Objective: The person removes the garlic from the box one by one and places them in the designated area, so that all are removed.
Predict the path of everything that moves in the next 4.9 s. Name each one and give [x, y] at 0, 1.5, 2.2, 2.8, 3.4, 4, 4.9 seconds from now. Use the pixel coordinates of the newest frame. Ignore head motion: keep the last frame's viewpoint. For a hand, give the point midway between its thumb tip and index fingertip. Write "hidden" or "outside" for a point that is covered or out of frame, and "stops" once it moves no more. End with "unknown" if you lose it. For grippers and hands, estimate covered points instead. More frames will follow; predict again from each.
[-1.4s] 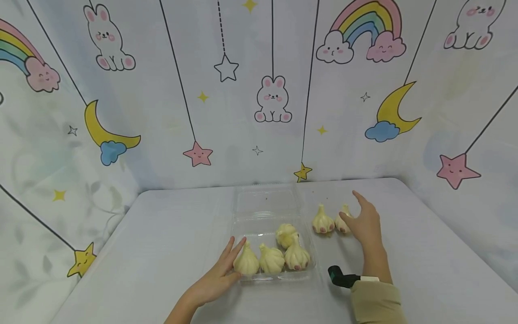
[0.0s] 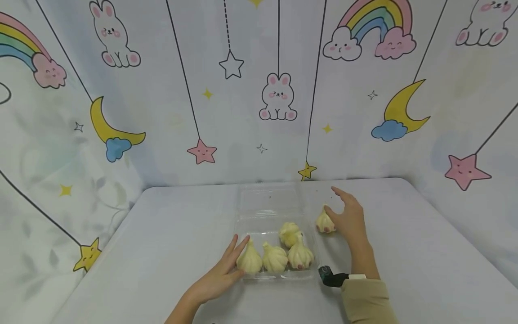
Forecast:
garlic bulb: [290, 234] [290, 234] [290, 234] [288, 236] [286, 233] [287, 225] [304, 216]
right hand: [332, 198] [291, 216] [282, 235] [285, 237] [282, 233] [282, 223] [299, 212]

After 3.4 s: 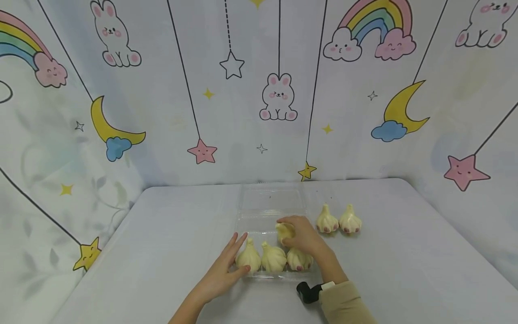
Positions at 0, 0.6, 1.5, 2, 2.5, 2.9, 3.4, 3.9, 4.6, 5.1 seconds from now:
garlic bulb: [287, 233] [287, 225] [304, 216] [308, 215] [315, 212] [322, 209] [321, 209] [317, 208] [327, 206] [338, 205]
right hand: [282, 233] [282, 222] [299, 212] [305, 209] [315, 205] [323, 203] [322, 202] [320, 202] [330, 199] [341, 197]

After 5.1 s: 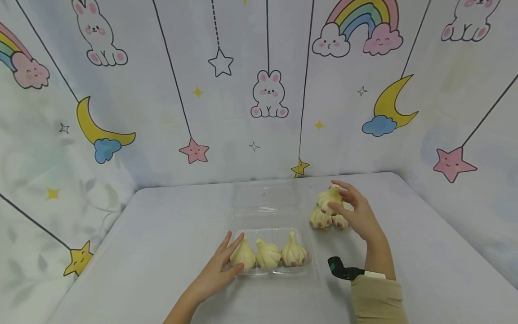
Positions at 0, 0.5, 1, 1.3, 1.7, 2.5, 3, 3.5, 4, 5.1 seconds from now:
garlic bulb: [329, 201] [337, 199] [346, 198] [358, 198] [365, 205] [368, 215] [367, 214] [365, 212] [365, 211] [361, 214]
right hand: [333, 193] [342, 190] [351, 190] [363, 188] [372, 196] [374, 208] [373, 208] [371, 211] [371, 210] [357, 190]

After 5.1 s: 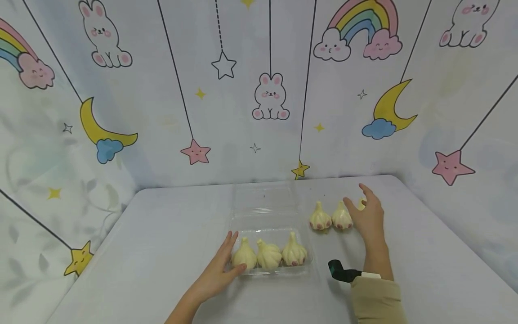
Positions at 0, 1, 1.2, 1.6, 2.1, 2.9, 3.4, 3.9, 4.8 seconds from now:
right hand: [358, 191] [317, 199] [310, 203] [293, 210] [273, 218] [250, 232] [239, 243] [238, 247] [231, 249]

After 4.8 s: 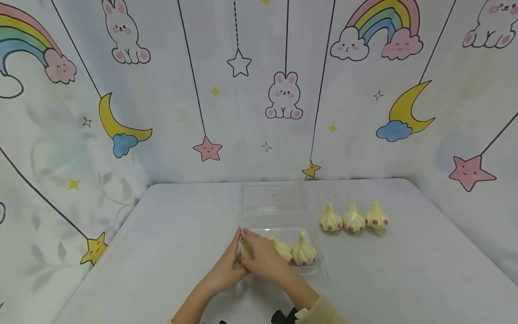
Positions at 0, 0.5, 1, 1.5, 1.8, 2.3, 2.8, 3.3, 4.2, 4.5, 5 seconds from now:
garlic bulb: [249, 251] [247, 251] [248, 252] [249, 250] [252, 246] [255, 242] [263, 238] [274, 235] [299, 234] [309, 234] [323, 233]
right hand: [242, 247] [244, 247] [245, 255] [246, 253] [247, 248] [251, 240] [261, 234] [273, 232] [300, 231] [309, 230] [327, 228]

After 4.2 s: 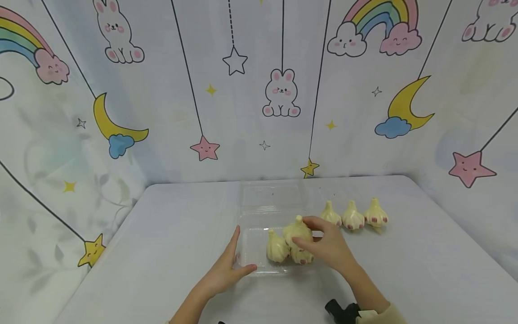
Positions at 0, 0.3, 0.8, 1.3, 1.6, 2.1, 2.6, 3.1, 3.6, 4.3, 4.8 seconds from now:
garlic bulb: [297, 234] [308, 234] [322, 232] [335, 230] [336, 230] [339, 234] [340, 239] [338, 239] stops
right hand: [298, 231] [308, 230] [325, 228] [339, 225] [341, 225] [342, 231] [342, 235] [338, 236] [338, 236] [339, 233] [340, 224]

